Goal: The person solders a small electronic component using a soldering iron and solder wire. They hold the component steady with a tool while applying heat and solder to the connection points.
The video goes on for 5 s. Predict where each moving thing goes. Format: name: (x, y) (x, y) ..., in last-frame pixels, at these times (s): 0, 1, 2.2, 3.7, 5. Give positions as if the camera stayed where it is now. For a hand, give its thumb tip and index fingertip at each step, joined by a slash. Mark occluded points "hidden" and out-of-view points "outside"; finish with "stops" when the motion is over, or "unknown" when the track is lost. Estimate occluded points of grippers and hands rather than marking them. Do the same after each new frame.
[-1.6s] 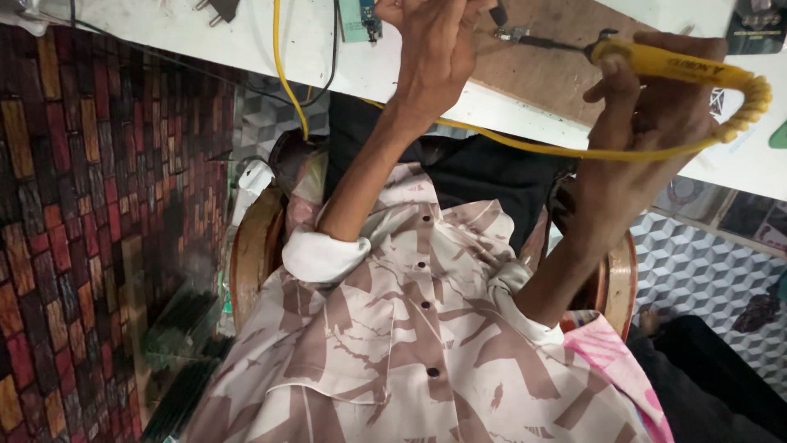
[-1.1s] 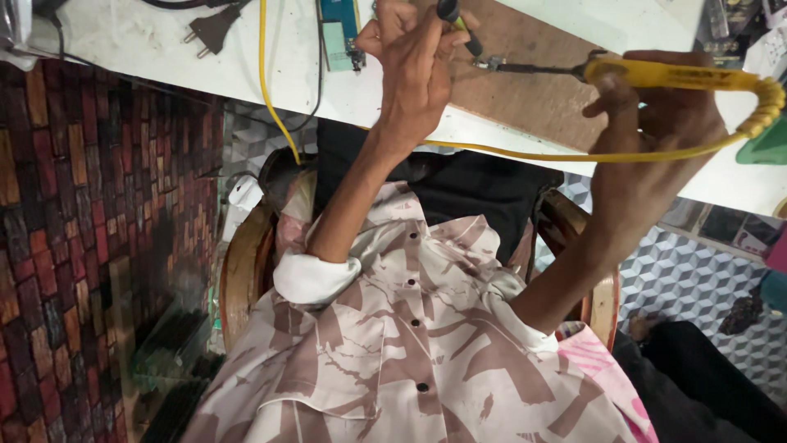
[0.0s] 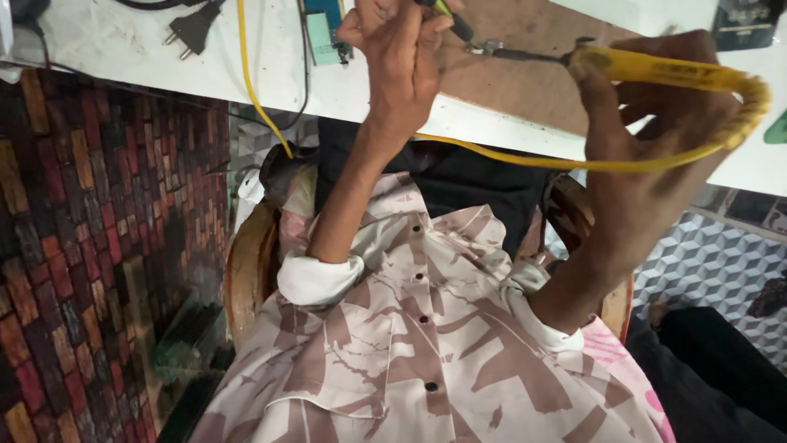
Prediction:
yellow soldering iron: (627, 65) (602, 82) outside outside (648, 90)
left hand: (425, 31)/outside (425, 19)/outside (432, 13)/outside (429, 19)/outside (441, 24)/(453, 1)
right hand: (582, 76)/(617, 68) (578, 65)/(602, 88) outside outside (718, 92)/(665, 82)

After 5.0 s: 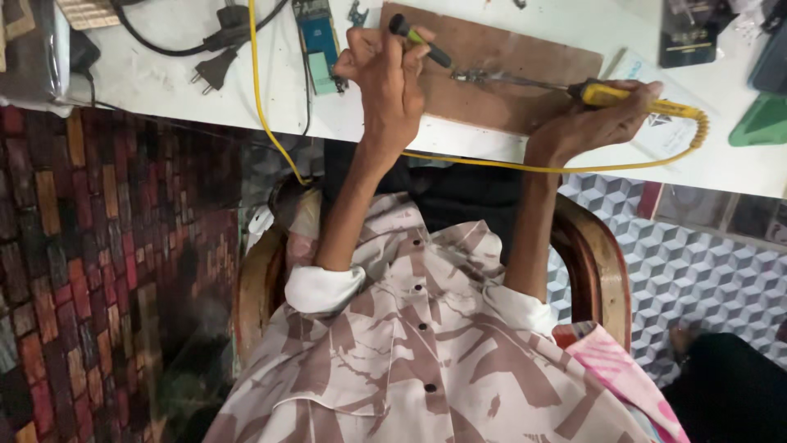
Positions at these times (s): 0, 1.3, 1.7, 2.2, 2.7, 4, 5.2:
yellow soldering iron: (603, 95) (592, 86) (582, 86) (555, 77) (549, 72) (553, 87) (564, 58)
left hand: (413, 51)/(422, 31) (406, 48)/(414, 22) (405, 50)/(397, 20) (405, 44)/(412, 20) (412, 44)/(414, 19) (413, 46)/(420, 44) (408, 47)/(421, 31)
right hand: (661, 91)/(618, 87) (636, 87)/(597, 84) (637, 84)/(595, 83) (552, 68)/(549, 60) (530, 73)/(533, 77) (545, 101)/(548, 80) (535, 72)/(548, 58)

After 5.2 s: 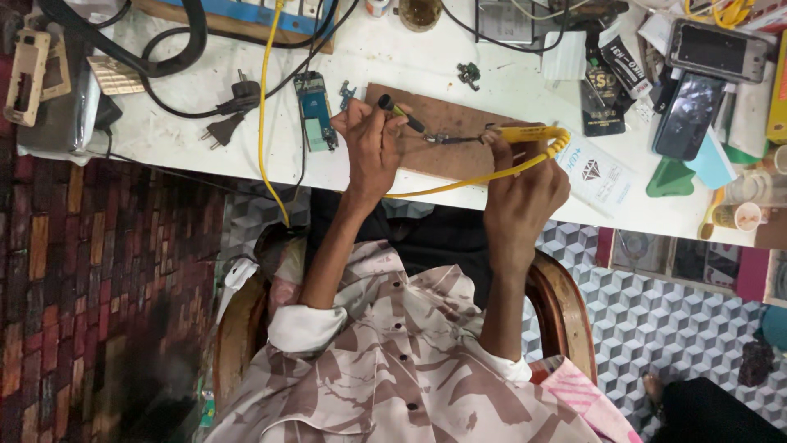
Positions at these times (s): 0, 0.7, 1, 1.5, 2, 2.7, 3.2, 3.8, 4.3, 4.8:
yellow soldering iron: (514, 134) (572, 161) (538, 117) (475, 67) (474, 65) (567, 148) (550, 157) (547, 152) stops
right hand: (494, 144)/(503, 134) (587, 169)/(578, 155) (547, 119)/(550, 100) (480, 73)/(468, 50) (476, 73)/(470, 49) (603, 153)/(570, 147) (588, 154)/(560, 153) (584, 146)/(552, 151) stops

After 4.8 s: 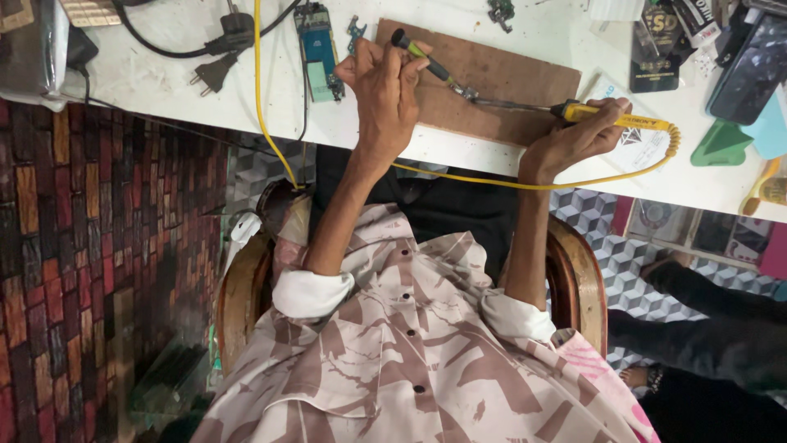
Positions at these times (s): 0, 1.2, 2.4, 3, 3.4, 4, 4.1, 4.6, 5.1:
yellow soldering iron: (582, 113) (568, 102) (565, 78) (585, 105) (620, 83) (571, 20) (557, 17) outside (606, 93)
left hand: (421, 63)/(423, 56) (422, 62)/(426, 56) (420, 67)/(426, 63) (416, 65)/(419, 63) (404, 67)/(408, 53) (420, 68)/(422, 57) (420, 68)/(421, 63) (414, 66)/(420, 58) (411, 62)/(411, 47)
right hand: (623, 112)/(589, 112) (580, 75)/(559, 104) (528, 96)/(543, 84) (559, 104)/(568, 97) (621, 93)/(623, 69) (535, 19)/(524, 4) (530, 10)/(520, 7) (521, 5)/outside (645, 98)/(611, 87)

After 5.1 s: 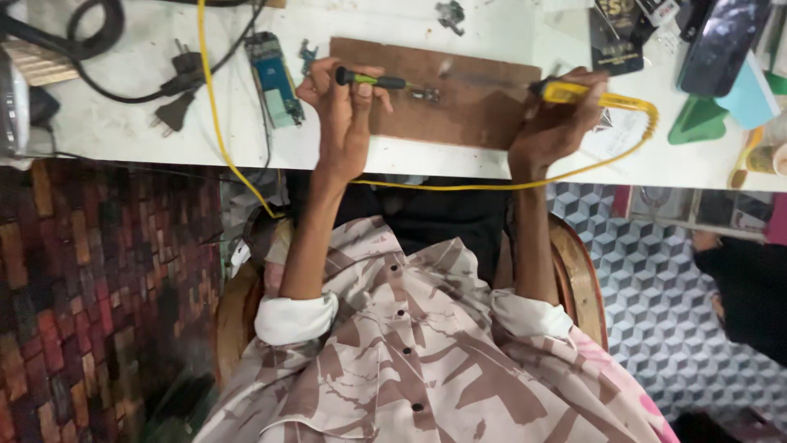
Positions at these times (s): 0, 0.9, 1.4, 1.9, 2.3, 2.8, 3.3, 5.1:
yellow soldering iron: (566, 92) (553, 95) (554, 96) (555, 94) (552, 92) (544, 98) (535, 87) (522, 84)
black and green screwdriver: (375, 81) (379, 89) (386, 93) (386, 91) (387, 90) (383, 89) (386, 87) (392, 94)
left hand: (364, 84)/(364, 68) (368, 88)/(374, 81) (364, 102)/(359, 71) (369, 104)/(385, 72) (369, 102)/(388, 71) (379, 95)/(385, 71) (379, 94)/(389, 74) (495, 112)/(501, 97)
right hand: (603, 93)/(570, 85) (580, 87)/(560, 95) (580, 86)/(562, 102) (581, 85)/(561, 97) (577, 82)/(555, 98) (575, 82)/(549, 101) (536, 61)/(529, 81) (477, 112)/(490, 100)

